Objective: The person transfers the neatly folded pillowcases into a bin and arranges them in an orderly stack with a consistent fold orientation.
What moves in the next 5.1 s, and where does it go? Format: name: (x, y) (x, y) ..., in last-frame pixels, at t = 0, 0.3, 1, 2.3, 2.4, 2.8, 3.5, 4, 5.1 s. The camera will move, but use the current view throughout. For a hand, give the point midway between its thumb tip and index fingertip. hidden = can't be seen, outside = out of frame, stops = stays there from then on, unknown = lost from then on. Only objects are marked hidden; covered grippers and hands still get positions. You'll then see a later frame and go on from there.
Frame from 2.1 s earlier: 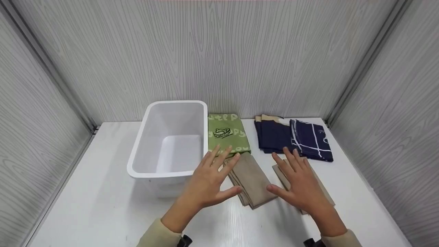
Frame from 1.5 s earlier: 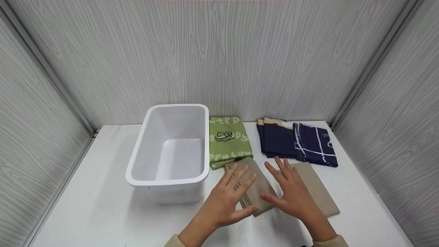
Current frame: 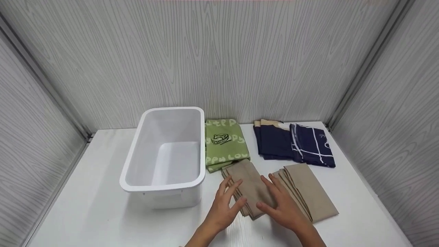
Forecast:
folded beige pillowcase: (250, 188) (250, 188) (250, 188) (248, 195) (249, 196) (249, 197) (251, 199) (253, 196) (251, 193)
left hand: (241, 184) (233, 181) (225, 177) (222, 175) (222, 175) (222, 174) (224, 176) (229, 179) (232, 176)
right hand: (257, 186) (259, 183) (263, 179) (266, 177) (266, 177) (261, 178) (261, 179) (260, 183) (261, 184)

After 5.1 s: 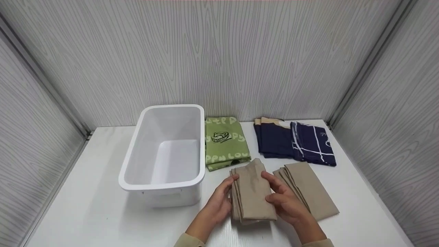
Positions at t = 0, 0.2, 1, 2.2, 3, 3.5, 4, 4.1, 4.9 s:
folded beige pillowcase: (252, 192) (252, 192) (248, 194) (247, 194) (247, 188) (247, 184) (247, 181) stops
left hand: (232, 175) (233, 175) (233, 178) (234, 181) (235, 175) (235, 171) (235, 169) stops
right hand: (261, 182) (261, 183) (258, 189) (256, 186) (259, 180) (258, 176) (258, 174) stops

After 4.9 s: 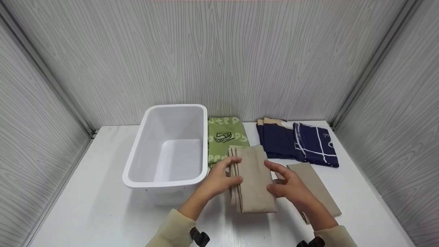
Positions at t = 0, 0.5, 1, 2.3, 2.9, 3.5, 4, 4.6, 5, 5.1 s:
folded beige pillowcase: (251, 178) (253, 176) (254, 175) (247, 166) (239, 163) (229, 159) (222, 156) (214, 155) (209, 154) (207, 155)
left hand: (239, 166) (240, 163) (240, 161) (233, 153) (224, 149) (214, 146) (208, 144) (198, 144) (193, 143) (191, 143)
right hand: (263, 171) (264, 169) (265, 167) (260, 158) (251, 153) (242, 149) (237, 147) (228, 146) (223, 145) (221, 145)

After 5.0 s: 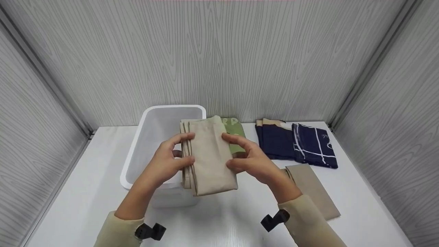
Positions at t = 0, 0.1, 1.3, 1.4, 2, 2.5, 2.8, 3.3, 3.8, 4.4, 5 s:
folded beige pillowcase: (208, 156) (205, 156) (186, 153) (185, 153) (178, 151) (175, 149) (175, 147) (172, 147) stops
left hand: (191, 145) (189, 145) (170, 141) (169, 141) (163, 138) (163, 137) (163, 136) (160, 136) stops
right hand: (222, 147) (220, 146) (200, 144) (198, 143) (190, 142) (189, 140) (188, 138) (183, 139) stops

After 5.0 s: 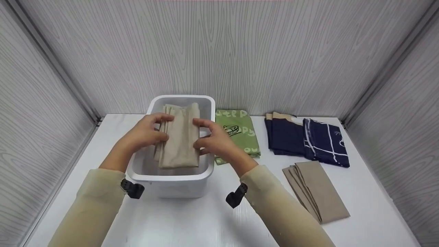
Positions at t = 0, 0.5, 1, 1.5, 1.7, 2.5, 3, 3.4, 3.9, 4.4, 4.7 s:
folded beige pillowcase: (178, 136) (179, 136) (179, 136) (178, 136) (178, 136) (186, 156) stops
left hand: (168, 125) (169, 124) (168, 124) (167, 124) (167, 125) (161, 120) (180, 122) (215, 134) (252, 158) (270, 182) (276, 186)
right hand: (190, 130) (192, 130) (191, 130) (191, 130) (191, 129) (209, 122) (244, 126) (267, 136) (289, 148) (304, 157) (312, 163)

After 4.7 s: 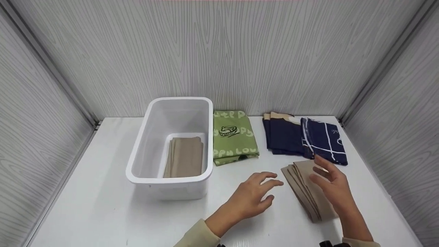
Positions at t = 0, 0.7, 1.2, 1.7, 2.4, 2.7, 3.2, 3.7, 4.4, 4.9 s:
folded beige pillowcase: (311, 191) (311, 191) (311, 191) (318, 191) (316, 191) (309, 190) (300, 190) (293, 188) (284, 186) (280, 184)
left hand: (275, 186) (285, 191) (292, 199) (306, 211) (302, 218) (298, 217) (292, 214) (285, 211) (275, 205) (271, 203)
right hand: (310, 162) (317, 175) (320, 180) (321, 188) (311, 192) (306, 192) (299, 191) (292, 190) (282, 186) (278, 185)

